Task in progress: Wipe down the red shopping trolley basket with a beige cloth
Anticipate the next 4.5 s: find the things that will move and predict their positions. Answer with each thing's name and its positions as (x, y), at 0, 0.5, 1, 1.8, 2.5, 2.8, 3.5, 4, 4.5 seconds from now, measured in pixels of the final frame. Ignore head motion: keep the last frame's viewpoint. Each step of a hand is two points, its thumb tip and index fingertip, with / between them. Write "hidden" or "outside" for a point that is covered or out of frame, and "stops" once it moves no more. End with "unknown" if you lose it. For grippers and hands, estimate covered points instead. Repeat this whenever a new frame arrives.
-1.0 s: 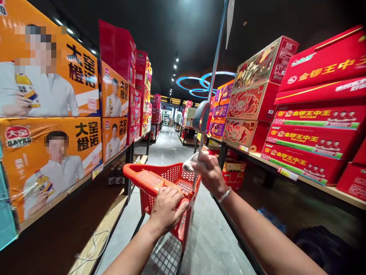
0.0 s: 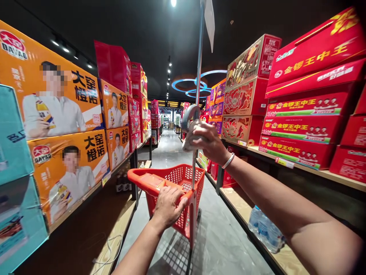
red shopping trolley: (173, 192) (174, 191) (178, 193) (180, 201) (181, 208) (182, 210) (180, 201) (181, 204) (182, 205)
beige cloth: (193, 137) (198, 138) (194, 162) (190, 190) (183, 198) (184, 202) (196, 209) (189, 206) (169, 187)
left hand: (185, 197)/(184, 198) (185, 198)/(177, 199) (182, 200)/(174, 203) (164, 206)/(163, 203) (150, 207)/(149, 191) (175, 212)/(176, 194) (172, 208)/(170, 207) (166, 219)/(164, 215) (160, 226)/(166, 215)
right hand: (196, 141)/(191, 144) (197, 142)/(196, 138) unknown

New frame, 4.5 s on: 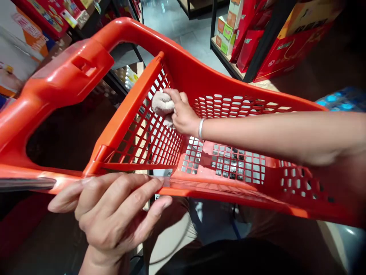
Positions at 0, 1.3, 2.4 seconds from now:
red shopping trolley: (197, 145) (193, 137) (187, 144)
beige cloth: (163, 105) (171, 162) (202, 112)
left hand: (155, 195)/(162, 181) (160, 197)/(161, 186) (164, 195)/(160, 183)
right hand: (165, 114)/(160, 94) (166, 165)/(166, 155) (200, 126)/(202, 128)

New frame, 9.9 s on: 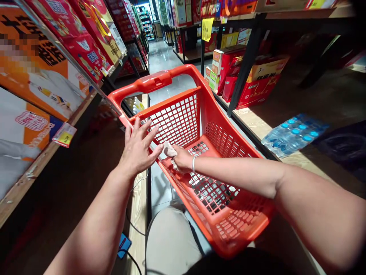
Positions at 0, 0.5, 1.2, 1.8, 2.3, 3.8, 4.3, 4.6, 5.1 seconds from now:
red shopping trolley: (197, 157) (193, 154) (191, 157) (190, 155) (188, 156) (184, 149) (183, 155) stops
beige cloth: (168, 151) (162, 155) (165, 161) (167, 168) (177, 184) hidden hidden hidden (191, 210)
left hand: (161, 145)/(157, 127) (151, 135)/(133, 112) (142, 126)/(122, 109) (145, 129)/(132, 112) (141, 129)/(132, 114) (154, 161)/(155, 142) (165, 178)/(170, 159) (169, 178)/(174, 159) (167, 175)/(175, 156)
right hand: (168, 159)/(166, 152) (166, 168)/(160, 158) unknown

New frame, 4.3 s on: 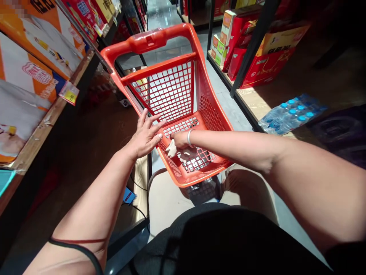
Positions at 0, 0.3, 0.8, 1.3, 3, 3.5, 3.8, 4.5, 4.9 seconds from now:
red shopping trolley: (178, 118) (180, 117) (180, 118) (179, 119) (178, 106) (183, 114) (183, 128) (181, 130) (185, 125)
beige cloth: hidden hidden (182, 160) (222, 154) (173, 89) (183, 106) (187, 117) (189, 115) (154, 124)
left hand: (162, 136)/(167, 122) (165, 137)/(170, 123) (163, 135)/(171, 120) (165, 133)/(172, 118) (155, 107)/(147, 89) (157, 125)/(159, 111) (160, 141)/(162, 127) (153, 137)/(137, 124) (146, 140)/(134, 137)

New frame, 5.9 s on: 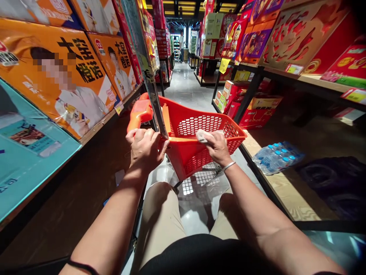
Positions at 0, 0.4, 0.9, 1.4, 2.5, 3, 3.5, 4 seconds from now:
red shopping trolley: (192, 140) (195, 136) (195, 137) (196, 137) (187, 128) (187, 130) (186, 127) (185, 127)
beige cloth: (202, 137) (186, 136) (207, 138) (192, 155) (193, 137) (210, 128) (207, 126) (193, 126)
left hand: (168, 141)/(160, 140) (172, 140)/(165, 139) (172, 141)/(165, 138) (168, 140)/(160, 140) (163, 126)/(156, 125) (161, 125)/(154, 122) (155, 122)/(148, 119) (160, 122)/(153, 121)
right hand: (207, 144)/(201, 136) (189, 146)/(183, 137) (210, 146)/(204, 138) (190, 162)/(184, 161) (198, 143)/(192, 137) (213, 132)/(210, 126) (210, 127)/(209, 124) (200, 134)/(192, 124)

